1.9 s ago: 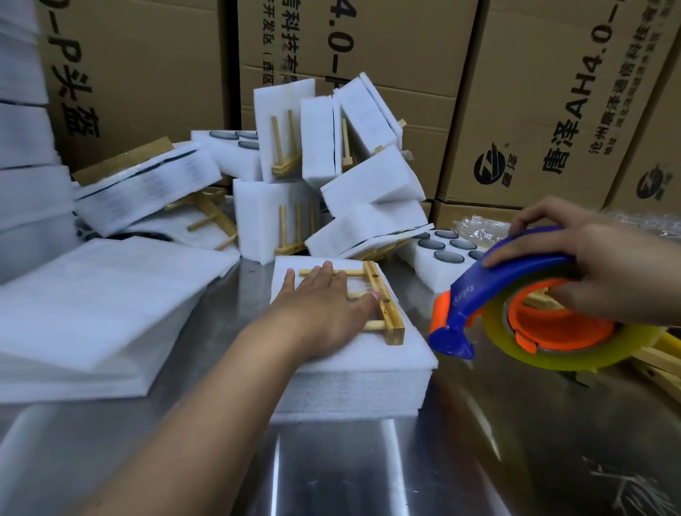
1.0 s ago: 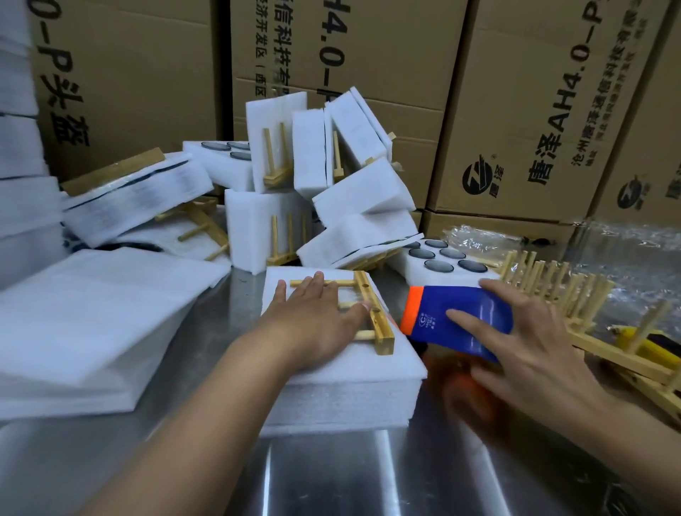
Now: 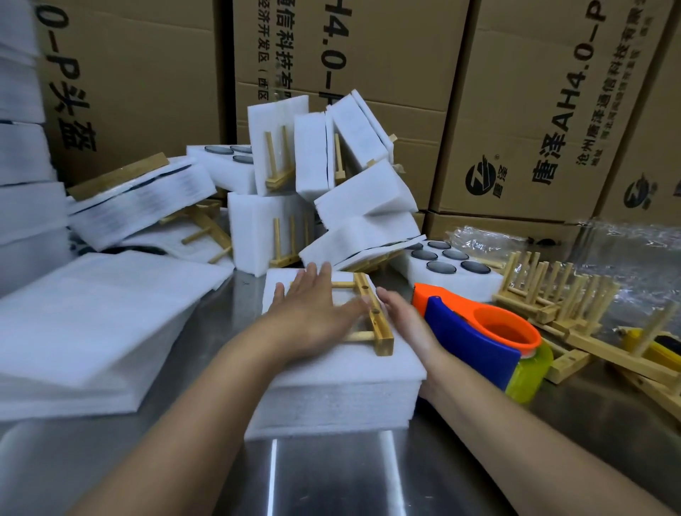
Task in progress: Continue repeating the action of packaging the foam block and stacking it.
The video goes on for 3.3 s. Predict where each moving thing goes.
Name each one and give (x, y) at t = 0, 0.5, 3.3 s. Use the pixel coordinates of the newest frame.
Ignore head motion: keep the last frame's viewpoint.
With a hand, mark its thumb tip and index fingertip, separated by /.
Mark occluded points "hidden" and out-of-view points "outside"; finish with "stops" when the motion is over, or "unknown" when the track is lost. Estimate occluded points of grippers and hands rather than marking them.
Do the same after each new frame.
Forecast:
white foam package with taped wooden rack: (340, 359) (332, 353) (330, 295)
left hand: (364, 290)/(327, 258) (305, 284)/(269, 266) (260, 248)/(295, 251)
right hand: (373, 289)/(348, 304) (379, 289)/(351, 296) (396, 280)/(343, 289)

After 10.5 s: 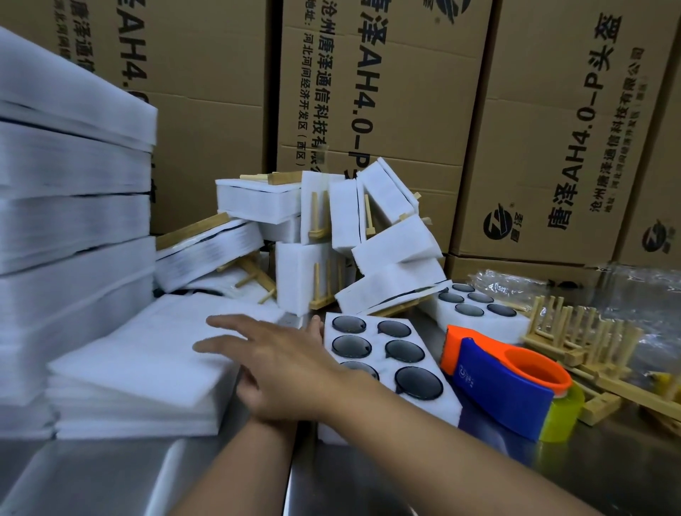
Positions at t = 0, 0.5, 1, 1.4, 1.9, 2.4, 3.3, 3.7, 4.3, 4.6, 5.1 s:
white foam block with six cups: hidden (384, 379) (400, 398) stops
thin white foam sheet: (160, 346) (344, 296) (382, 351) (388, 354) (391, 355) (412, 371) stops
wooden three-peg rack: (636, 383) (636, 383) (636, 383) (636, 383) (636, 383) (636, 383) (636, 383) outside (679, 370) outside (411, 322)
right hand: (239, 365)/(197, 343) (415, 285)/(389, 283) (453, 348)/(421, 357) (434, 355)/(419, 360) (434, 364)/(420, 364) (428, 363)/(417, 367) (638, 395)/(631, 387) (618, 391)/(622, 389) (620, 361)/(619, 370) (661, 326)/(643, 322) (440, 330)/(427, 319)

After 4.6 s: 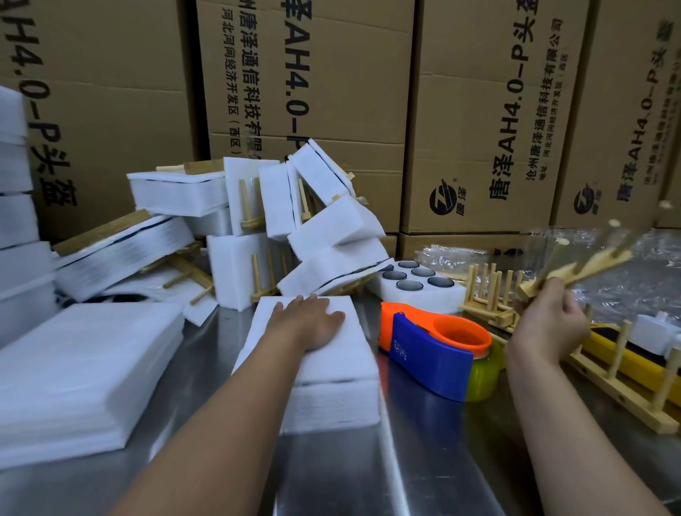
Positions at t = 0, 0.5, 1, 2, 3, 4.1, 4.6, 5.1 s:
blue and orange tape dispenser: (438, 349) (438, 349) (438, 349) (438, 349) (376, 271) (402, 287) (393, 292) (400, 268)
wooden three-peg rack: (591, 259) (330, 304) (326, 309) (334, 327) (333, 334) (319, 323) stops
left hand: (338, 309)/(325, 295) (341, 307)/(334, 294) (293, 281)/(307, 284) (335, 298)/(323, 307) (332, 300)/(322, 314) (340, 244)/(346, 260) (332, 264)/(335, 268) (322, 243)/(322, 249)
right hand: (559, 280)/(542, 279) (362, 308)/(348, 298) (345, 330)/(333, 320) (359, 311)/(352, 295) (405, 238)/(393, 225) (437, 264)/(419, 246) (438, 294)/(401, 245) (418, 282)/(426, 220)

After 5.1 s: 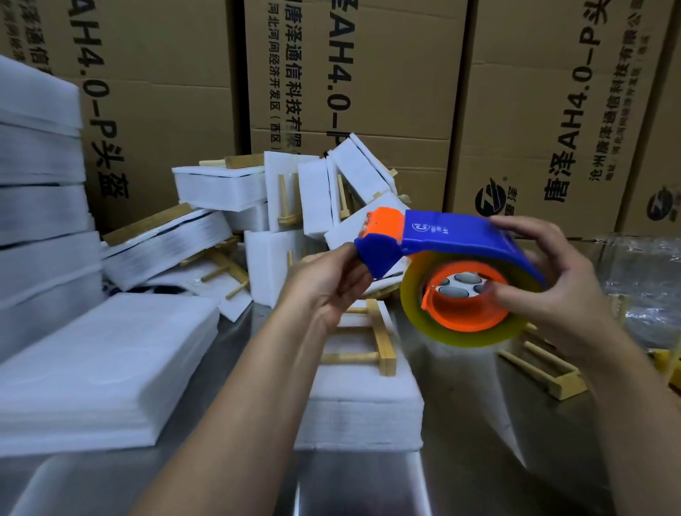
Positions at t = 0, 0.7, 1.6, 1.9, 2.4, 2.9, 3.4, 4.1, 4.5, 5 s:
blue and orange tape dispenser: (458, 277) (486, 300) (484, 344) (483, 347) (487, 347) (508, 321) (512, 337) (490, 347) (505, 358) (518, 372)
left hand: (365, 243)/(365, 250) (221, 278)/(218, 292) (260, 346)/(264, 355) (274, 345)/(276, 351) (369, 296)/(348, 282) (370, 321)/(355, 298) stops
right hand: (475, 293)/(492, 222) (507, 299)/(499, 253) (506, 345)/(496, 304) (505, 345)/(492, 306) (504, 348)/(494, 306) (529, 325)/(513, 277) (538, 336)/(484, 293) (508, 334)/(449, 310) (519, 341)/(459, 321) (517, 396)/(510, 345)

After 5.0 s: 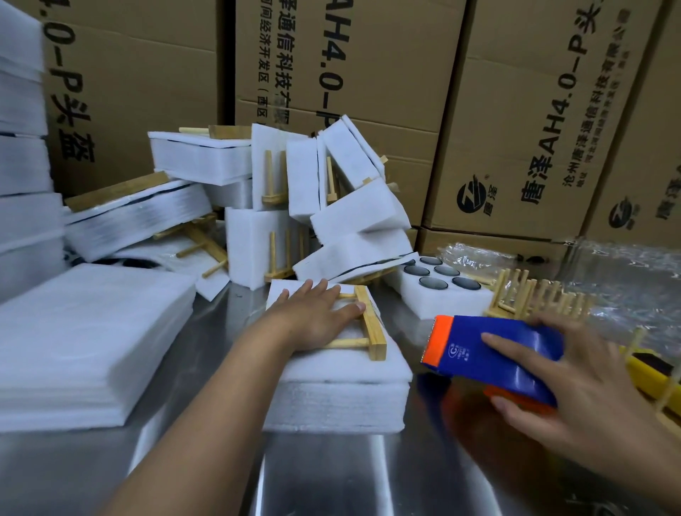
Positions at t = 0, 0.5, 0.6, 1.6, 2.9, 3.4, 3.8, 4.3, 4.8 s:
white foam block with six cups: (335, 376) (335, 376) (335, 376) (329, 373) (337, 365) (324, 369) (336, 317) (400, 265) (480, 245)
thin white foam sheet: (336, 349) (336, 349) (336, 349) (332, 335) (340, 325) (321, 324) (322, 280) (397, 217) (480, 210)
wooden three-peg rack: (356, 322) (356, 322) (356, 322) (347, 318) (355, 308) (340, 308) (329, 252) (405, 210) (490, 198)
left hand: (359, 305)/(342, 282) (360, 304)/(341, 280) (358, 305)/(342, 281) (299, 296)/(297, 311) (293, 274)/(302, 286) (292, 283)/(303, 289) (282, 254)/(303, 265) (298, 234)/(325, 258) (312, 311)/(299, 288)
right hand: (495, 382)/(490, 334) (480, 385)/(465, 350) (443, 336)/(425, 308) (364, 299)/(366, 292) (384, 290)/(352, 297) (375, 285)/(351, 282) (385, 247)/(349, 268) (472, 246)/(437, 251) (562, 216)/(542, 225)

